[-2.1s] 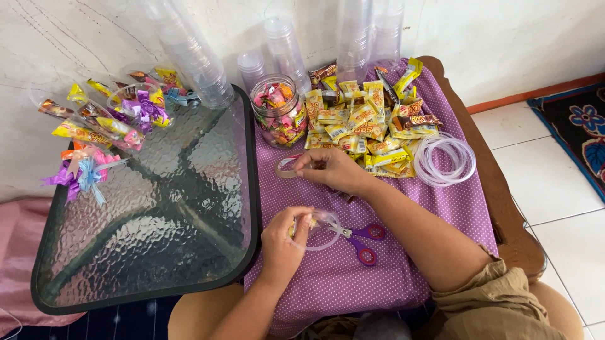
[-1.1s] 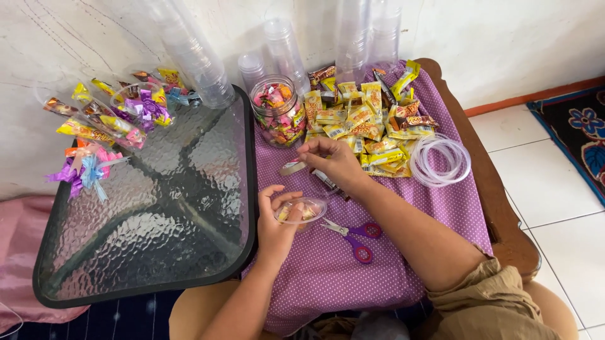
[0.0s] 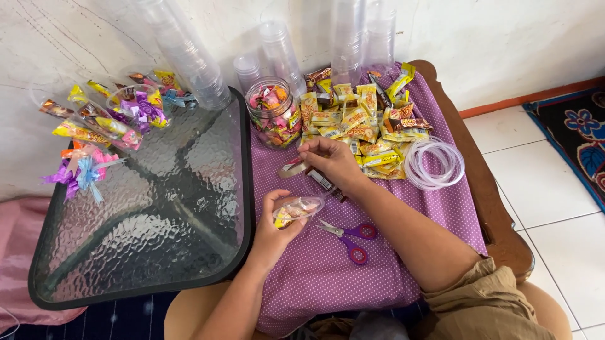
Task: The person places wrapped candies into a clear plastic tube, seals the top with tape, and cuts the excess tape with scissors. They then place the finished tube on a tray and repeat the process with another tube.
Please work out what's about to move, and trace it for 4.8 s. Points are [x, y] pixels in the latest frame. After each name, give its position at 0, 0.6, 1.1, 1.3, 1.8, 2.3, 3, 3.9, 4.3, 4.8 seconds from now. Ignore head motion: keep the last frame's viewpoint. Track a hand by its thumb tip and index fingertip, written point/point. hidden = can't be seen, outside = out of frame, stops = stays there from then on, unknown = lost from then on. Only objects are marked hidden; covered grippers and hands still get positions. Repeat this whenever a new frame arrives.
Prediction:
clear cup filled with candies: [296, 211] [209, 163] [179, 116] stops
roll of clear tape: [293, 169] [293, 169] [293, 170] [292, 170] [290, 171] [289, 171] [301, 193] [299, 207] [298, 204] [295, 194]
left hand: [307, 225]/[288, 194] [228, 169]/[197, 154] [195, 117]/[163, 115] [192, 117]/[143, 113] [249, 171]/[201, 156] [304, 195]/[283, 167] [287, 188]/[285, 180] [293, 190]/[304, 183] [293, 190]/[293, 173] [293, 188]/[268, 176]
right hand: [299, 157]/[298, 150] [298, 157]/[298, 151] [297, 160]/[297, 153] [295, 161]/[294, 155] [294, 162]/[293, 157] [291, 165]/[289, 158] [302, 160]/[303, 152] [304, 170]/[303, 164] [298, 171]/[299, 165] [294, 167]/[294, 161]

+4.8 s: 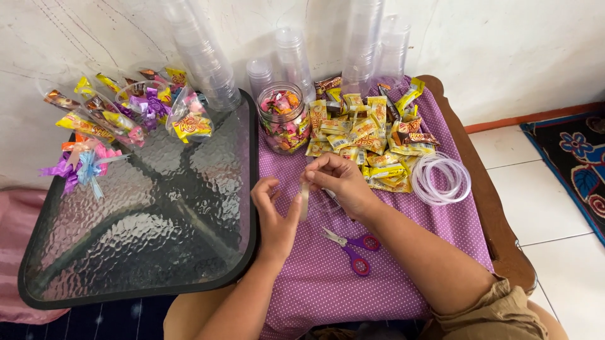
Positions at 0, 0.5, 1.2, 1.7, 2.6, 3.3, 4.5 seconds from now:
roll of clear tape: [303, 201] [307, 192] [309, 192] [316, 195] [309, 202] [308, 201] [305, 208]
left hand: [301, 195]/[277, 181] [305, 202]/[308, 220] [307, 204]/[308, 220] [314, 209]/[306, 227] [298, 200]/[294, 191] [290, 200]/[291, 186] [290, 216]/[297, 185]
right hand: [305, 175]/[305, 168] [316, 161]/[319, 158] [335, 145]/[337, 141] [351, 133]/[354, 129] [356, 132]/[356, 122] [347, 141]/[340, 131] [343, 145]/[336, 135]

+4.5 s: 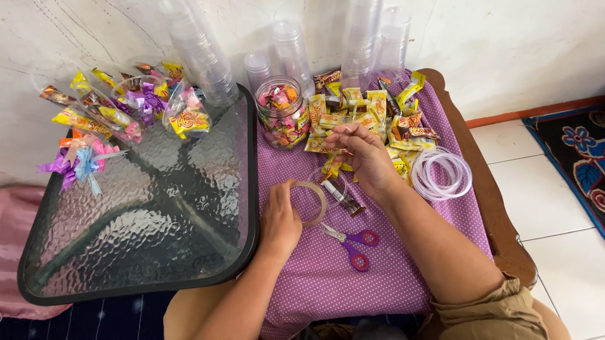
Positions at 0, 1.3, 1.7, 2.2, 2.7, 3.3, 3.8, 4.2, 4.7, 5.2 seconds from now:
right hand: [342, 139]/[336, 130] [327, 145]/[321, 133] [303, 132]/[308, 109] [303, 131]/[317, 114] [293, 126]/[314, 129] [294, 128]/[304, 123] [294, 130]/[300, 119] [289, 129]/[297, 118] [311, 123]/[302, 111] [315, 135]/[316, 137]

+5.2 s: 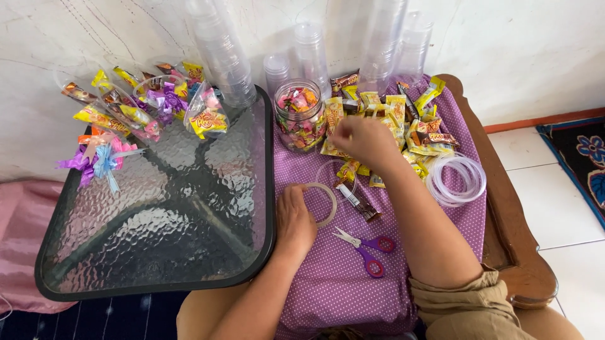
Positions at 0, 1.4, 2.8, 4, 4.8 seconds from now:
short stack of clear plastic cups: [277, 70] [277, 70] [277, 70] [278, 34] [287, 181]
left hand: [303, 215]/[307, 191] [324, 200]/[309, 183] [325, 202]/[314, 183] [326, 204]/[315, 183] [318, 209]/[275, 172]
right hand: [334, 138]/[335, 140] [352, 100]/[356, 100] [306, 37]/[313, 20] [267, 34]/[270, 9] [313, 213]/[316, 188]

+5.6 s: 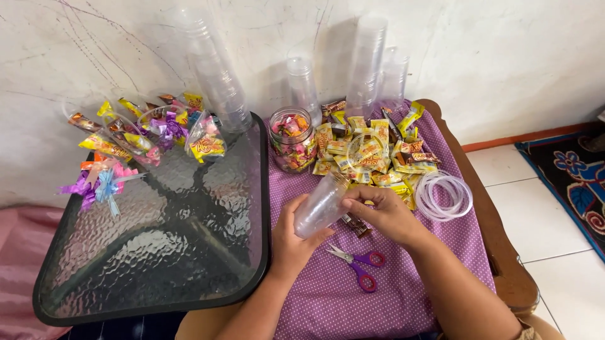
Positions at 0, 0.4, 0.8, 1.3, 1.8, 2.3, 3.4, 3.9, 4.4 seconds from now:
short stack of clear plastic cups: [320, 206] [327, 211] [330, 211] [321, 211] [322, 215] [324, 215] [322, 216] [339, 222] [335, 222]
left hand: [337, 231]/[306, 195] [339, 238]/[314, 200] [341, 238]/[316, 202] [314, 237]/[297, 200] [324, 234]/[305, 202] [312, 233]/[302, 207] [293, 224]/[301, 203] [354, 250]/[327, 201] [344, 238]/[326, 202]
right hand: [344, 205]/[337, 206] [353, 212]/[345, 211] [353, 212]/[345, 218] [348, 210]/[338, 222] [350, 225]/[345, 225] [350, 218]/[348, 221] [342, 229]/[344, 228] [345, 228]/[335, 222] [339, 227]/[343, 232]

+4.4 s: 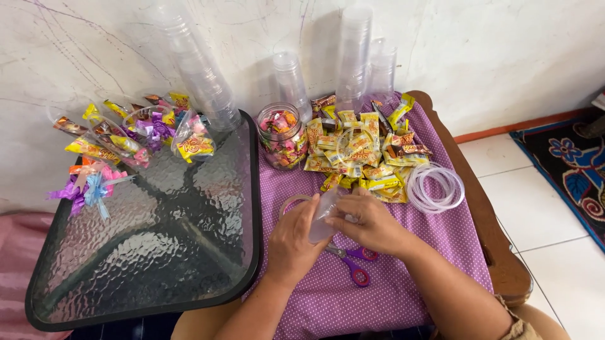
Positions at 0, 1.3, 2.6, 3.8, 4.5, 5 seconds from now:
left hand: [335, 233]/[315, 198] [338, 237]/[314, 199] [342, 246]/[326, 204] [331, 233]/[301, 197] [290, 219]/[305, 218] [290, 219]/[305, 212]
right hand: [328, 222]/[333, 227] [319, 224]/[324, 196] [321, 232]/[333, 222] [329, 211]/[334, 210] [332, 204]/[332, 210] [328, 203]/[330, 213]

